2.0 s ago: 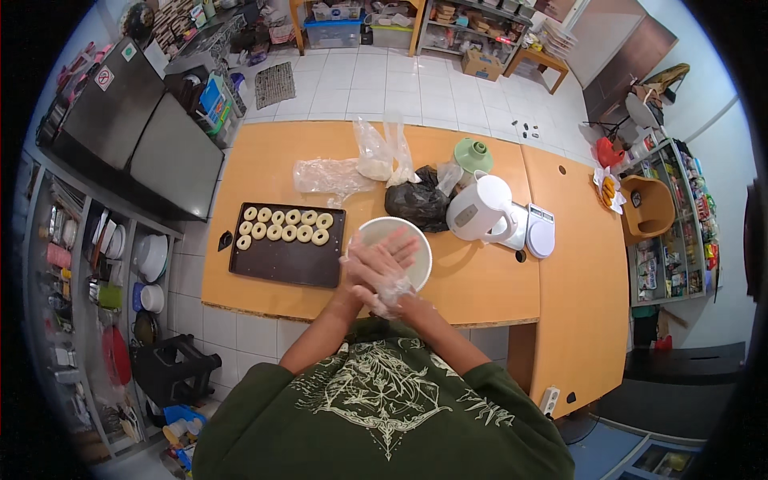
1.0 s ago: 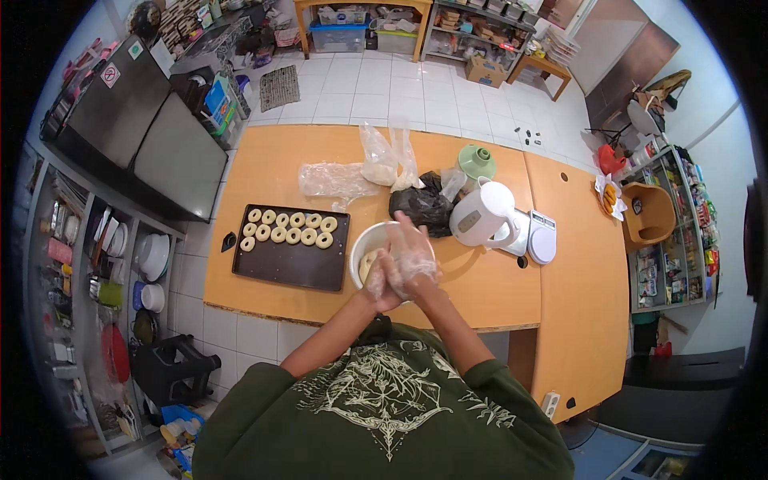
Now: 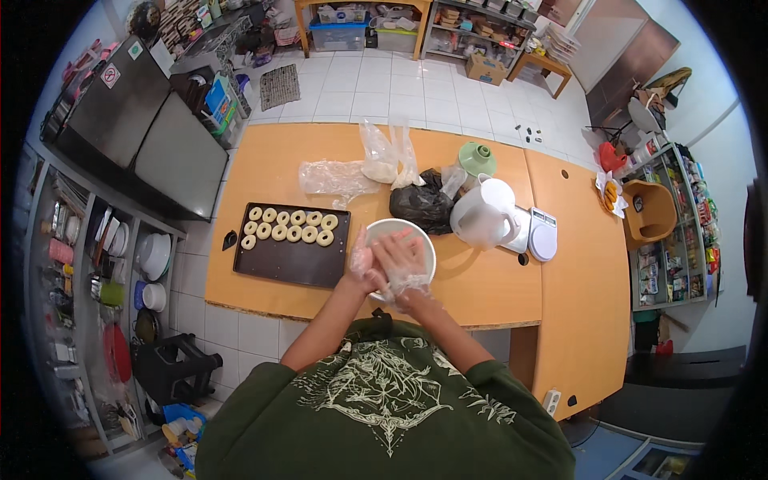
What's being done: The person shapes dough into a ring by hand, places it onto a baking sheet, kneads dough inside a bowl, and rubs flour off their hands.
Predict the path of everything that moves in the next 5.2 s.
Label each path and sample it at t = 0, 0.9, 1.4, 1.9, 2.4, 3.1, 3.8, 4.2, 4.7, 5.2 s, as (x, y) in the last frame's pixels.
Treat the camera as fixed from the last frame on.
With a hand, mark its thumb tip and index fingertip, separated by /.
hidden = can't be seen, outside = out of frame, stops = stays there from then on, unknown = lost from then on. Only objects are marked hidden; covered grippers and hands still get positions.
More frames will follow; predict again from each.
small dough ball: hidden hidden (400, 263) hidden hidden hidden hidden (383, 260) hidden hidden
left hand: (362, 226)/(411, 233) (361, 226)/(410, 237) (388, 232)/(422, 235) (382, 237)/(430, 246) (367, 230)/(421, 236) (374, 242)/(423, 247) (373, 236)/(417, 246) (367, 224)/(409, 228) (372, 229)/(419, 234) (361, 238)/(422, 236)
right hand: (371, 276)/(376, 243) (374, 271)/(382, 240) (391, 241)/(393, 212) (383, 238)/(403, 214) (373, 270)/(384, 249) (371, 262)/(379, 236) (382, 259)/(398, 237) (379, 254)/(386, 222) (377, 253)/(398, 231) (357, 278)/(363, 246)

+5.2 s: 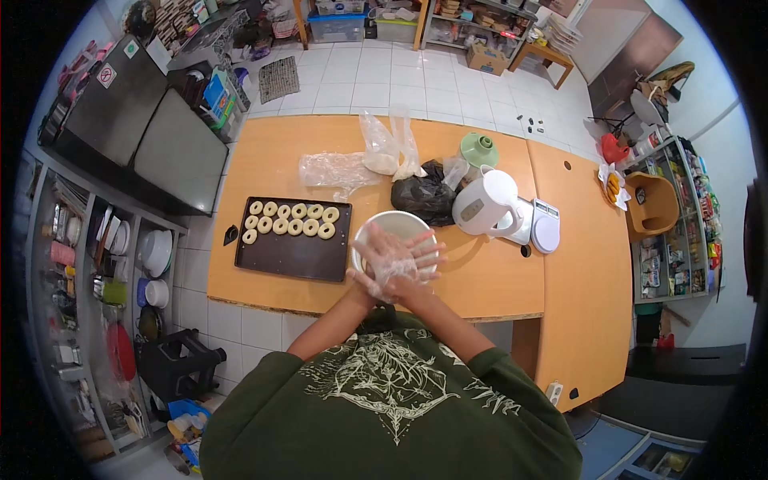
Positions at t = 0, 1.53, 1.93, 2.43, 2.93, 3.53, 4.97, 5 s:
left hand: (365, 231)/(426, 229) (380, 227)/(422, 240) (380, 238)/(417, 242) (381, 230)/(430, 238) (373, 226)/(427, 234) (370, 220)/(417, 220) (372, 230)/(421, 238) (367, 230)/(419, 234)
right hand: (361, 271)/(367, 238) (386, 251)/(400, 221) (382, 254)/(395, 223) (373, 267)/(384, 235) (369, 266)/(374, 228) (389, 251)/(397, 218) (367, 271)/(374, 234) (362, 279)/(366, 242)

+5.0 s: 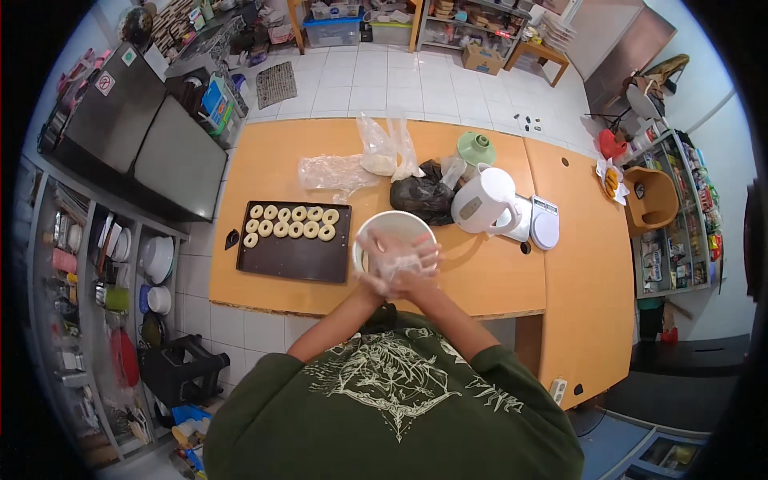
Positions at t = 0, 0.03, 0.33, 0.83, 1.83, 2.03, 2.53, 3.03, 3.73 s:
left hand: (369, 230)/(418, 237) (365, 230)/(416, 232) (369, 232)/(425, 235) (391, 227)/(432, 231) (362, 215)/(418, 218) unknown
right hand: (365, 271)/(371, 234) (361, 279)/(364, 242) (372, 259)/(381, 229) (388, 252)/(393, 220) (367, 271)/(371, 237) (362, 263)/(367, 225) (356, 273)/(360, 236) (364, 273)/(370, 237) (367, 258)/(381, 237)

